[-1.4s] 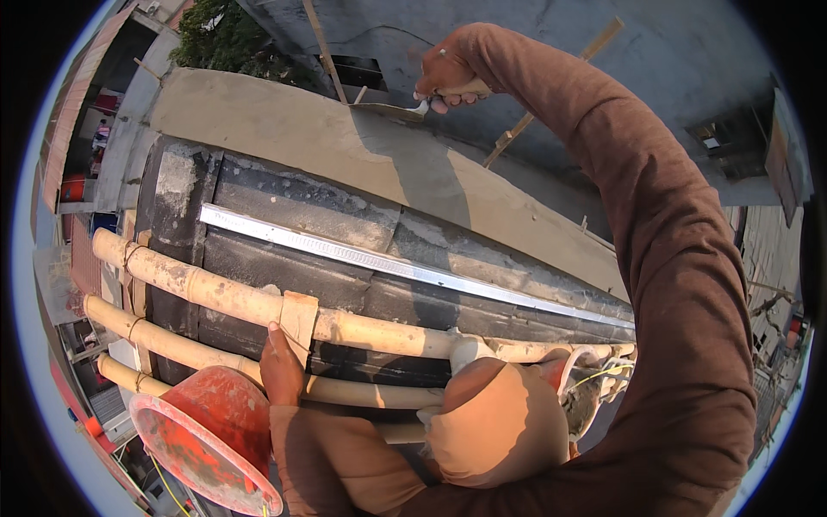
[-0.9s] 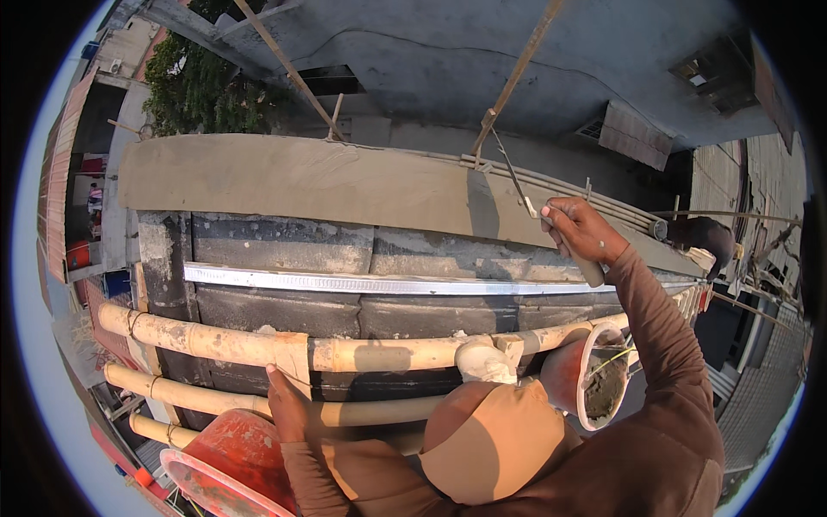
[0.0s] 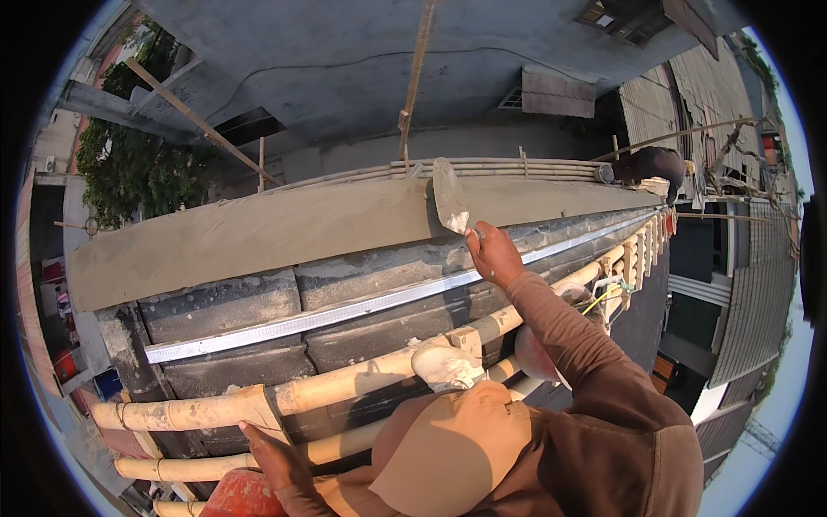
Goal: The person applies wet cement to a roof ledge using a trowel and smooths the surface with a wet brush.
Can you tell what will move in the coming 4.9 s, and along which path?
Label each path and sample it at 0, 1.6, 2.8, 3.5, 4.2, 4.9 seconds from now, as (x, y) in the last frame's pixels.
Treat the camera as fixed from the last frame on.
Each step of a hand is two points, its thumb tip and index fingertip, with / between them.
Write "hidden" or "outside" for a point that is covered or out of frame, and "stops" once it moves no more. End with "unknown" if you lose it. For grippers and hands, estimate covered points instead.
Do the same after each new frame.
steel trowel with wooden handle: (455, 213) (377, 232) (307, 263) (247, 237) (194, 287) (328, 138)
right hand: (462, 237)/(471, 240) (400, 251)/(409, 257) (328, 285)/(340, 295) (272, 267)/(290, 266) (213, 323)/(232, 317) (373, 185)/(379, 171)

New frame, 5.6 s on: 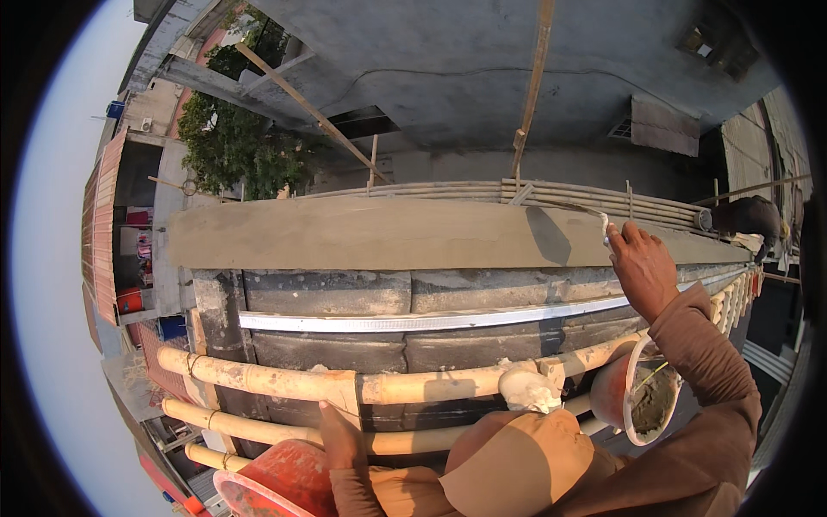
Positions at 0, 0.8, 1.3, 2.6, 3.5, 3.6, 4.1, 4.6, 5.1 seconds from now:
steel trowel with wooden handle: (592, 216) (638, 228) (545, 260) (224, 251) (216, 304) (186, 329) (624, 244) (676, 395) (647, 393)
left hand: (322, 404)/(341, 404) (319, 403)/(334, 400) (319, 402)/(339, 402) (333, 400)/(349, 406) (336, 392)/(348, 398) (340, 391)/(343, 399) (335, 387)/(350, 388) (323, 388)/(332, 385) (320, 390)/(319, 387)
right hand: (619, 254)/(611, 228) (651, 255)/(650, 245) (560, 285)/(543, 294) (237, 271)/(260, 279) (253, 324)/(273, 318) (230, 356)/(242, 343) (645, 300)/(659, 297) (688, 417)/(694, 413) (656, 411)/(659, 401)

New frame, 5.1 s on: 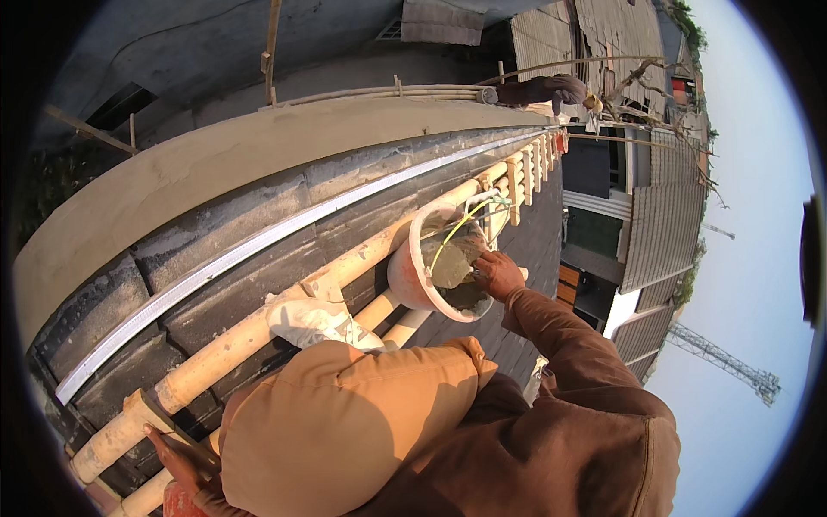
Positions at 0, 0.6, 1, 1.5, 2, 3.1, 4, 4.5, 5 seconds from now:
steel trowel with wooden handle: (455, 264) (451, 267) (462, 277) (395, 205) (338, 164) (368, 140) (268, 181) (358, 143) (319, 152)
left hand: (146, 426)/(151, 421) (139, 412)/(146, 408) (141, 424)/(149, 417) (148, 428)/(160, 415) (151, 434)/(163, 429) (142, 426)/(158, 418) (147, 428)/(157, 421) (150, 429)/(163, 423) (148, 431)/(171, 430)
right hand: (476, 277)/(474, 266) (467, 280)/(465, 275) (483, 296)/(485, 286) (398, 253)/(402, 250) (351, 177)/(335, 195) (376, 149)/(366, 167) (286, 185)/(286, 213) (365, 148)/(350, 167) (330, 164)/(328, 189)

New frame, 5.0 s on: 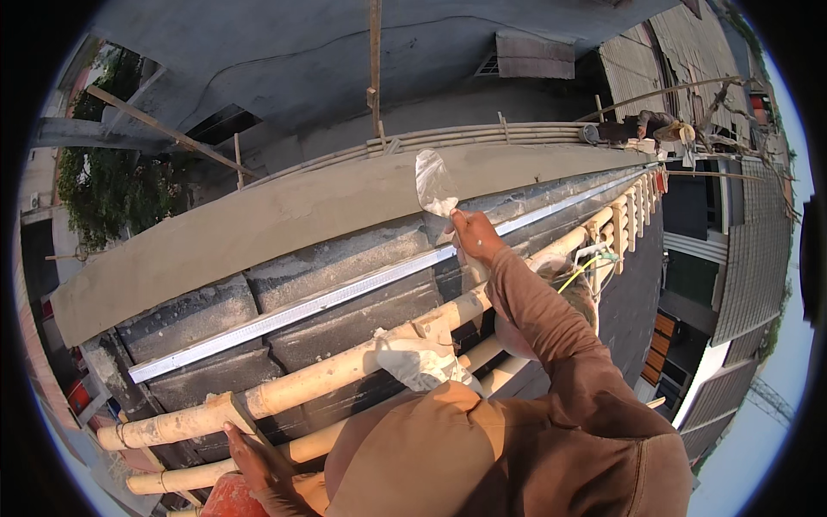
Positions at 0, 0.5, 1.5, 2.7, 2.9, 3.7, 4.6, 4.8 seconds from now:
steel trowel with wooden handle: (439, 199) (239, 288) (470, 147) (457, 193) (356, 243) (417, 193) (501, 166) (493, 129)
left hand: (224, 424)/(246, 428) (224, 423)/(248, 418) (225, 424)/(239, 417) (222, 421)/(239, 415) (223, 425)/(244, 420) (227, 423)/(243, 421) (222, 417)/(242, 409) (223, 424)/(243, 422)
right hand: (449, 212)/(446, 235) (269, 297)/(291, 312) (490, 162)/(489, 157) (469, 205)/(456, 223) (382, 256)/(387, 282) (431, 209)/(432, 231) (510, 184)/(517, 189) (515, 133)/(525, 135)

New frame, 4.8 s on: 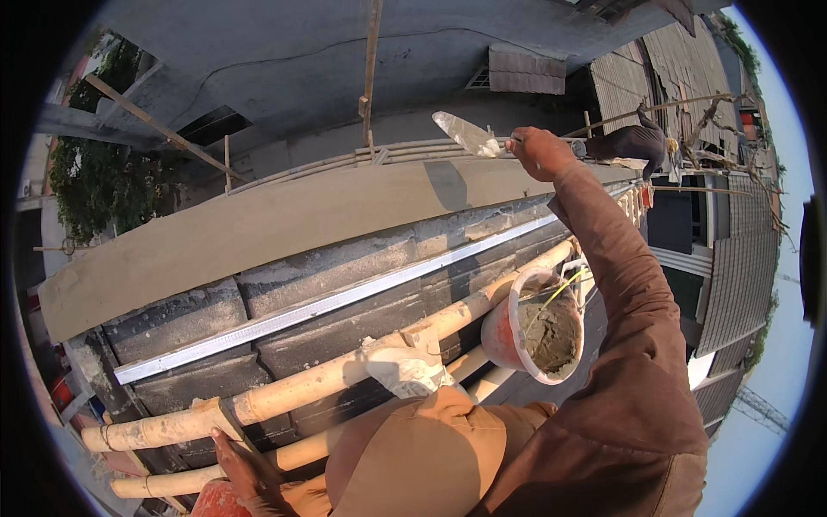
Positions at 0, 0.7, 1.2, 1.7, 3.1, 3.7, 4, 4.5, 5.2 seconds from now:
steel trowel with wooden handle: (481, 141) (505, 93) (377, 217) (484, 206) (387, 231) (589, 351) (561, 328) hidden hidden
left hand: (213, 435)/(232, 433) (216, 436)/(236, 431) (215, 433)/(233, 431) (212, 429)/(222, 428) (228, 429)/(232, 437) (214, 427)/(222, 419) (212, 430)/(225, 423) (227, 416)/(239, 426) (229, 412)/(243, 424)
right hand: (503, 145)/(512, 147) (482, 121)/(487, 117) (395, 238)/(406, 246) (487, 221)/(494, 230) (411, 250)/(427, 248) (605, 359)/(618, 356) (578, 345)/(594, 339) (556, 304)/(565, 292) outside

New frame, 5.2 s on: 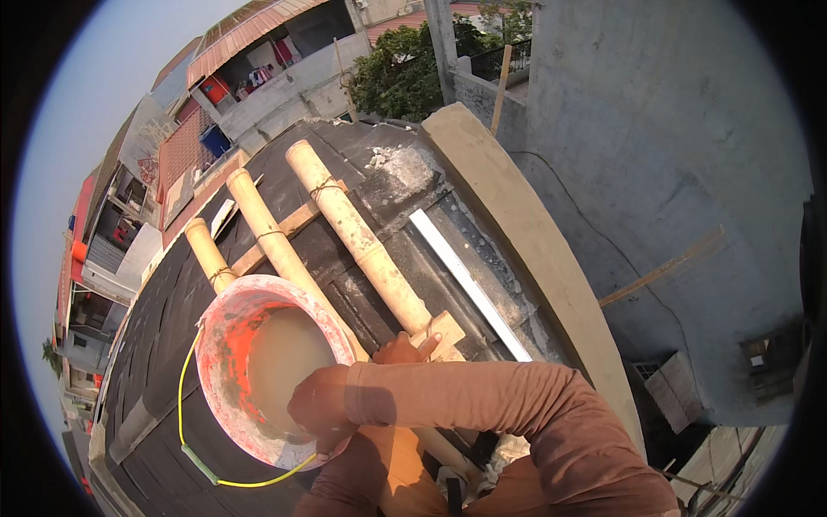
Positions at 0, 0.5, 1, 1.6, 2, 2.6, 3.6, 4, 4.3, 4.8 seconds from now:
paintbrush with orange-tipped handle: hidden hidden (274, 399) (240, 406) (257, 434) (526, 161) (523, 141) (562, 224) (521, 147) (570, 262)
right hand: (334, 437)/(332, 423) (276, 411)/(275, 395) (283, 407)/(279, 390) (249, 419)/(252, 404) (255, 438)/(258, 421) (559, 168)/(544, 161) (554, 152)/(539, 145) (588, 228)/(575, 221) (554, 152)/(538, 146) (593, 260)/(581, 253)

